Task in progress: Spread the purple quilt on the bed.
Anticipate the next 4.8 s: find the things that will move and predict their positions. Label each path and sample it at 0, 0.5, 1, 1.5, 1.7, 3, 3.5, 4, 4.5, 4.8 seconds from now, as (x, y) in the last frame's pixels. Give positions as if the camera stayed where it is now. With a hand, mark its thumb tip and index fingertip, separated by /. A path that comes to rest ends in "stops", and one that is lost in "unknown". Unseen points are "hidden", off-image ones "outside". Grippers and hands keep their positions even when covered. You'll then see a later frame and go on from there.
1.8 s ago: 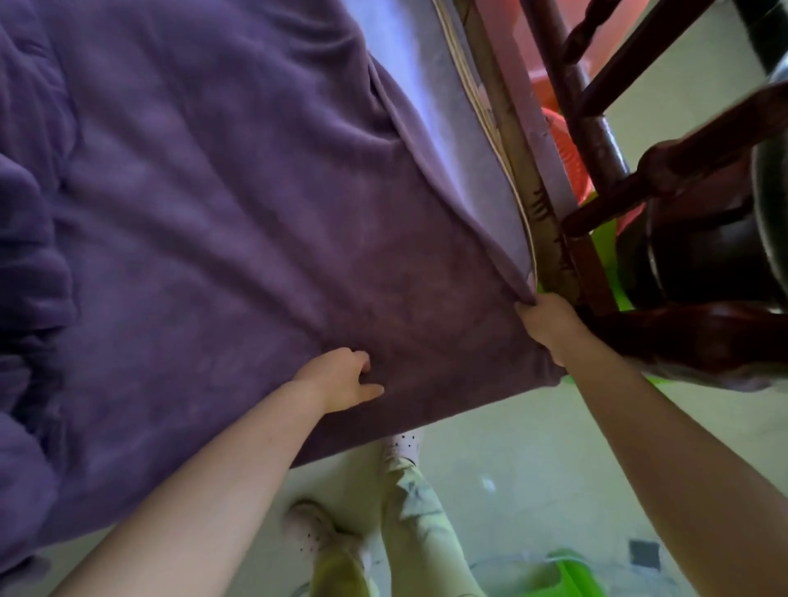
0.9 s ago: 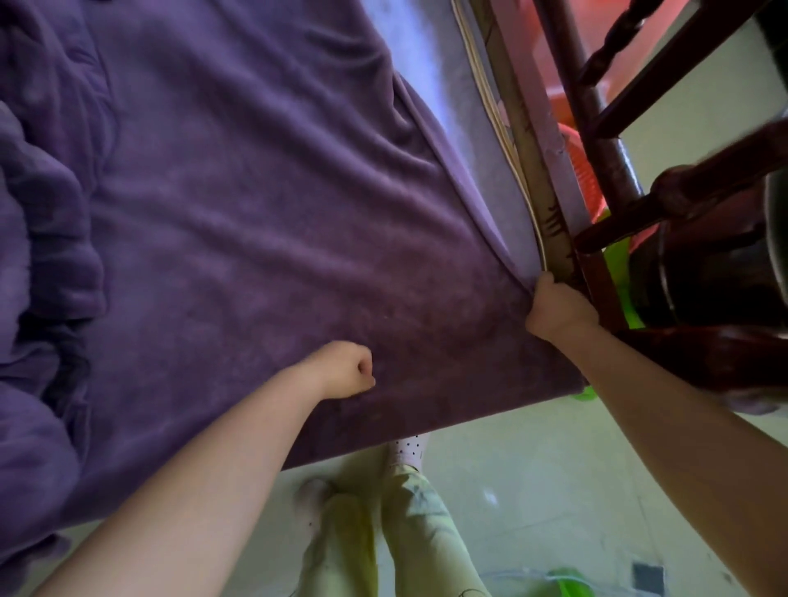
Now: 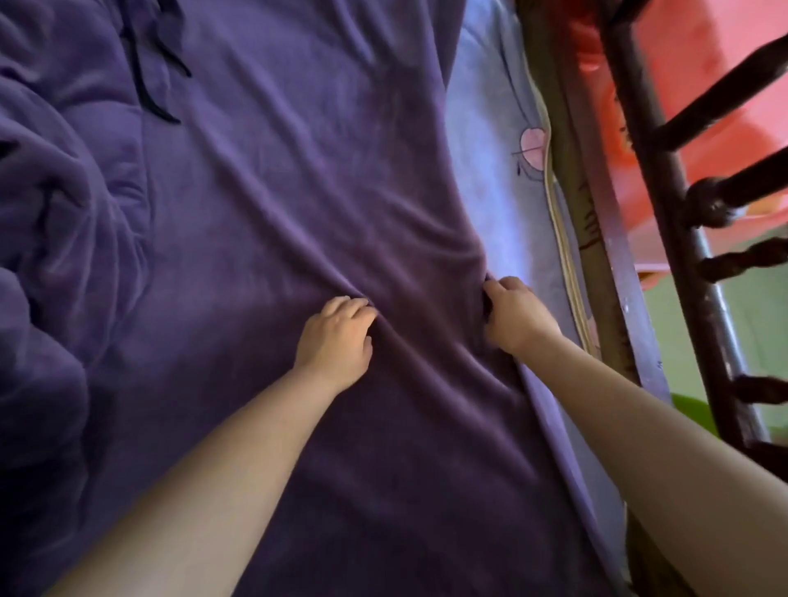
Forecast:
purple fleece bed sheet: (320, 271) (347, 235) (345, 207) (334, 166) (330, 140) (332, 116) (335, 110) (335, 134) (355, 156) (370, 191)
left hand: (368, 329)/(373, 301) (378, 278)/(369, 282) (405, 256)/(397, 225) (389, 194)/(383, 166) (401, 141)/(387, 142) (410, 58)/(392, 39) (404, 70)/(387, 64) (399, 65)/(392, 38) (388, 149)/(378, 113) (356, 246)/(349, 212)
right hand: (491, 309)/(484, 284) (565, 181)/(566, 189) (575, 227)/(565, 239) (511, 78)/(516, 87) (496, 67)/(487, 68) (495, 9)/(522, 5) (497, 29)/(506, 7) (433, 107)/(457, 90) (436, 117)/(456, 92) (446, 207)/(457, 178)

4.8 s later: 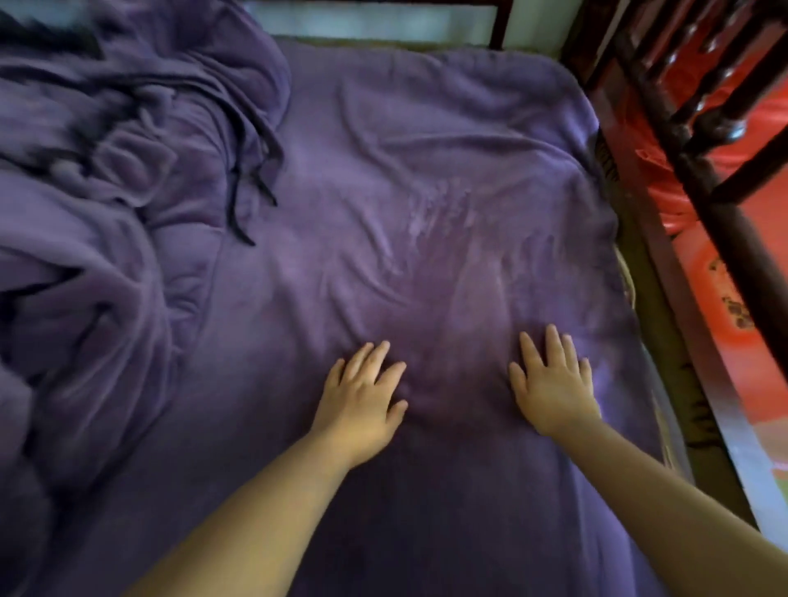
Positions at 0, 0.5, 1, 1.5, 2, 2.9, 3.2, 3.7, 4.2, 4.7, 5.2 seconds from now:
purple fleece bed sheet: (425, 320) (399, 318) stops
purple quilt with ruffled edge: (117, 234) (117, 234) (117, 234) (117, 234) outside outside outside (243, 269) (304, 233) (352, 101) (367, 124)
left hand: (402, 394)/(400, 352) outside unknown
right hand: (510, 363)/(524, 330) (255, 343)/(292, 272) unknown

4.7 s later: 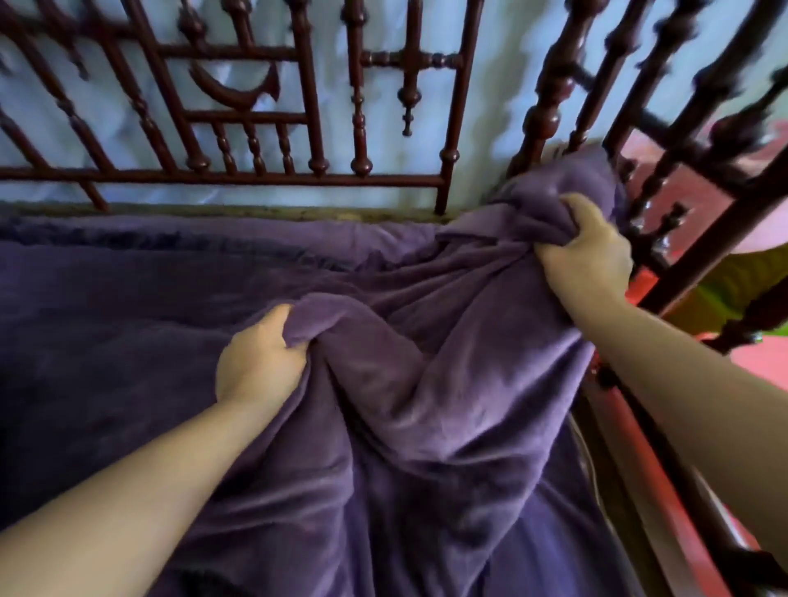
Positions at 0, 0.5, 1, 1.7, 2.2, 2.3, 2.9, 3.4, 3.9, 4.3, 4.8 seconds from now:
purple quilt with ruffled edge: (320, 394) (332, 344) (312, 406) outside outside outside hidden hidden hidden hidden hidden
left hand: (300, 326)/(299, 304) (397, 359)/(390, 328) (386, 459)/(378, 416) outside unknown
right hand: (544, 236)/(556, 194) (517, 271)/(525, 248) (473, 431)/(485, 400) outside outside outside unknown

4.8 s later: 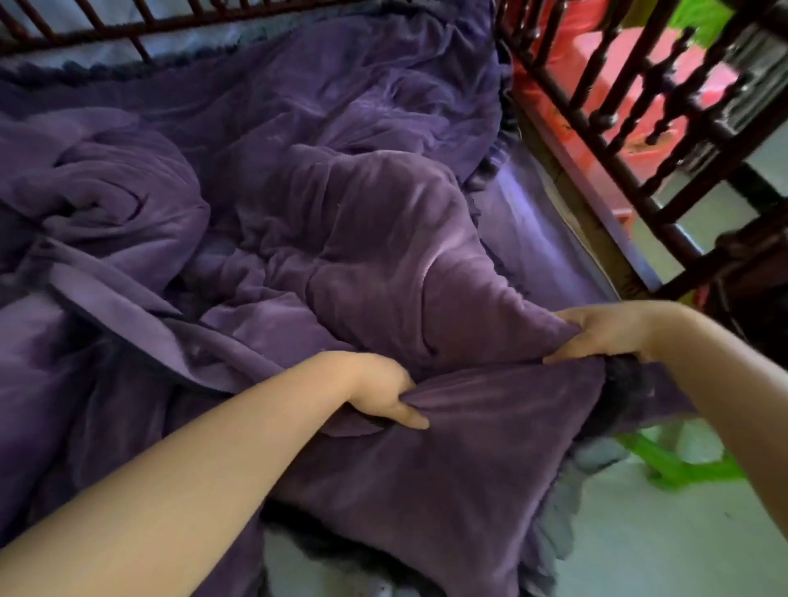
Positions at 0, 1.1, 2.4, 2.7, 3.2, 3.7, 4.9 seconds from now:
purple quilt with ruffled edge: (271, 271) (353, 298) (456, 277) (403, 283) (362, 242) (346, 210) (370, 153)
left hand: (434, 418)/(417, 404) (452, 397)/(432, 381) (635, 413)/(645, 443) (577, 442)/(551, 454) (438, 301)/(427, 308) (403, 231)/(399, 217) (430, 181)/(424, 178)
right hand: (546, 386)/(511, 357) (526, 305)/(544, 300) (783, 279)/outside (685, 371)/(696, 353) (605, 250)/(589, 266) (487, 214)/(499, 225) (533, 166)/(535, 173)

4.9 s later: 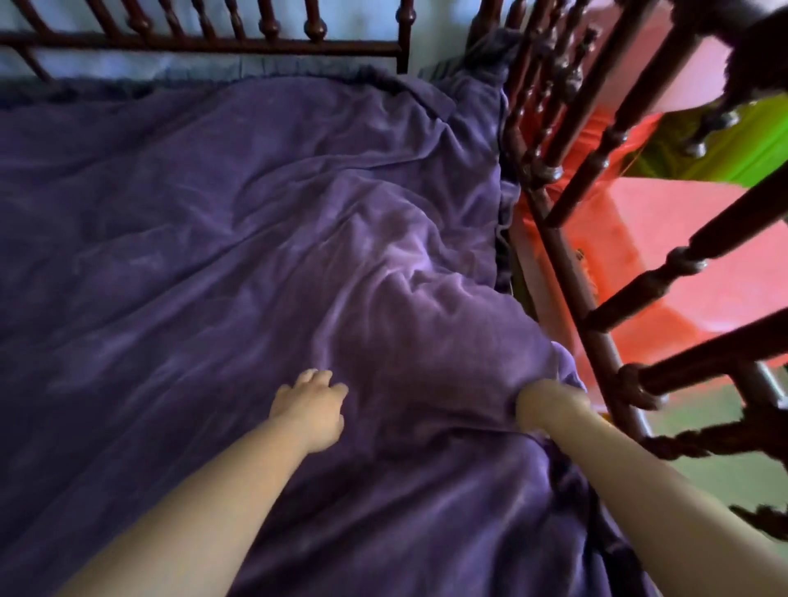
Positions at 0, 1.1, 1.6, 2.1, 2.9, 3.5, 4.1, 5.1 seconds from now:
purple quilt with ruffled edge: (271, 320) (290, 264) (238, 376) (332, 251) (212, 306) stops
left hand: (342, 410)/(345, 382) (290, 215)/(289, 214) (246, 287)/(221, 300) (310, 56)/(304, 68) (261, 266)/(258, 246) unknown
right hand: (521, 403)/(525, 401) (388, 87)/(369, 56) unknown

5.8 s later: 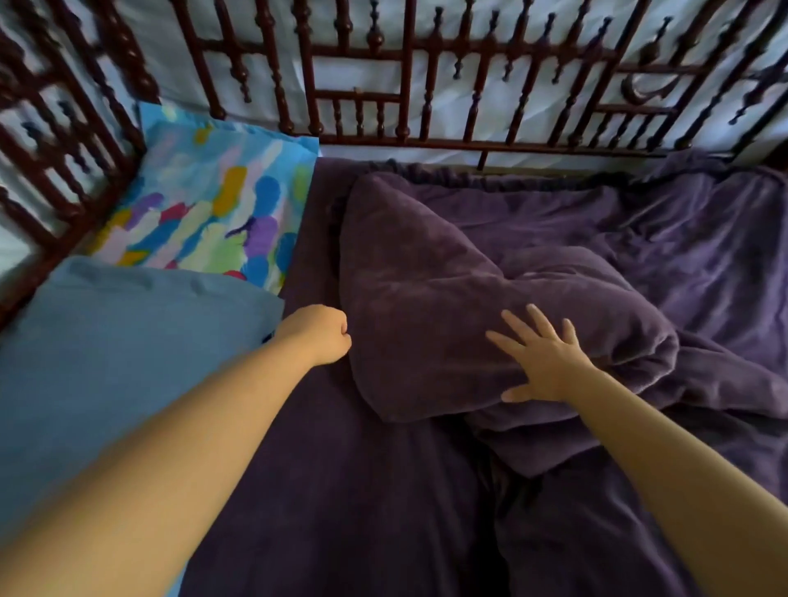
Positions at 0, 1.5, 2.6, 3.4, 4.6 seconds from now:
purple quilt with ruffled edge: (579, 332) (331, 255) (300, 278) (242, 135) (416, 317)
left hand: (347, 332)/(341, 334) (8, 134)/(39, 115) (176, 269)/(135, 293) outside (287, 385)/(280, 381)
right hand: (499, 388)/(488, 325) (192, 238)/(207, 269) (232, 360)/(264, 306) (106, 58)/(118, 41) unknown

